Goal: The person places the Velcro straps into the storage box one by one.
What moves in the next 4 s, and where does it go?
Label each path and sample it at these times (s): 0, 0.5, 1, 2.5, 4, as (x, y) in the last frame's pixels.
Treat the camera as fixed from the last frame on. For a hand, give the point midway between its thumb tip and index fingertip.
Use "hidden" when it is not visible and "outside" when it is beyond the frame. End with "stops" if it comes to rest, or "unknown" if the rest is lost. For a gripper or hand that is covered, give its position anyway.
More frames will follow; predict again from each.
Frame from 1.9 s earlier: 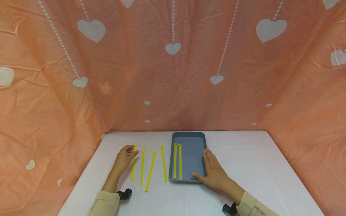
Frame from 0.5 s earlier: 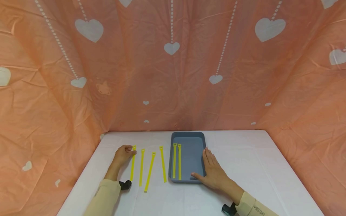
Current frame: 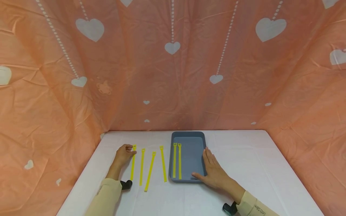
yellow Velcro strap: (133, 163) (133, 164) (133, 163) (132, 161) (147, 149)
left hand: (131, 150) (132, 151) (132, 152) (129, 147) (143, 134)

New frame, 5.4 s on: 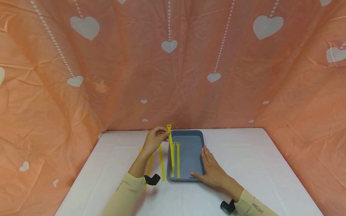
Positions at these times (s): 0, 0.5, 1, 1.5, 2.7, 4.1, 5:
yellow Velcro strap: (171, 146) (178, 148) (182, 152) (183, 156) (182, 159) stops
left hand: (167, 132) (175, 134) (179, 138) (180, 143) (180, 147) (180, 147) (167, 145)

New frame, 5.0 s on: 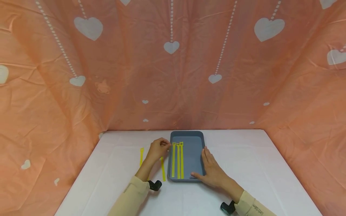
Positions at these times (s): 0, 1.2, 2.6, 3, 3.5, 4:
left hand: (168, 145) (141, 149) (139, 156) stops

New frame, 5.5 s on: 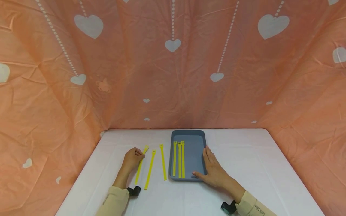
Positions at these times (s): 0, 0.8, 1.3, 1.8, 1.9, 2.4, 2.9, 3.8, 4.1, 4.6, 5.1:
yellow Velcro strap: (140, 165) (138, 163) (139, 161) (143, 156) (144, 155) (148, 151) (156, 149) (173, 148) (179, 148) (187, 151) (189, 154)
left hand: (140, 155) (138, 153) (139, 150) (142, 146) (142, 146) (146, 141) (154, 139) (171, 138) (177, 138) (184, 141) (186, 145)

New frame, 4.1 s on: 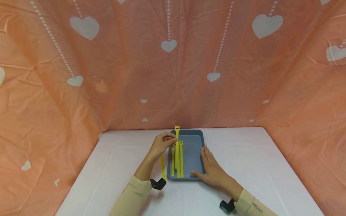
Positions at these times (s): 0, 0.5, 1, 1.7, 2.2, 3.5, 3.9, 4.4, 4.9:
yellow Velcro strap: (177, 148) (184, 151) (187, 154) (186, 158) (185, 158) stops
left hand: (174, 138) (182, 141) (184, 145) (183, 149) stops

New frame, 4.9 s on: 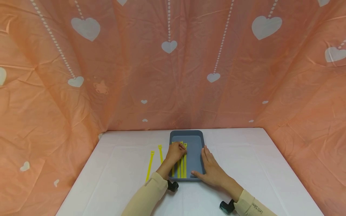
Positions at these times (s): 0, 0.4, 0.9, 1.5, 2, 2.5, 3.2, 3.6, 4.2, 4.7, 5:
left hand: (184, 150) (181, 148) (169, 147) (156, 150) (150, 154) (148, 158) stops

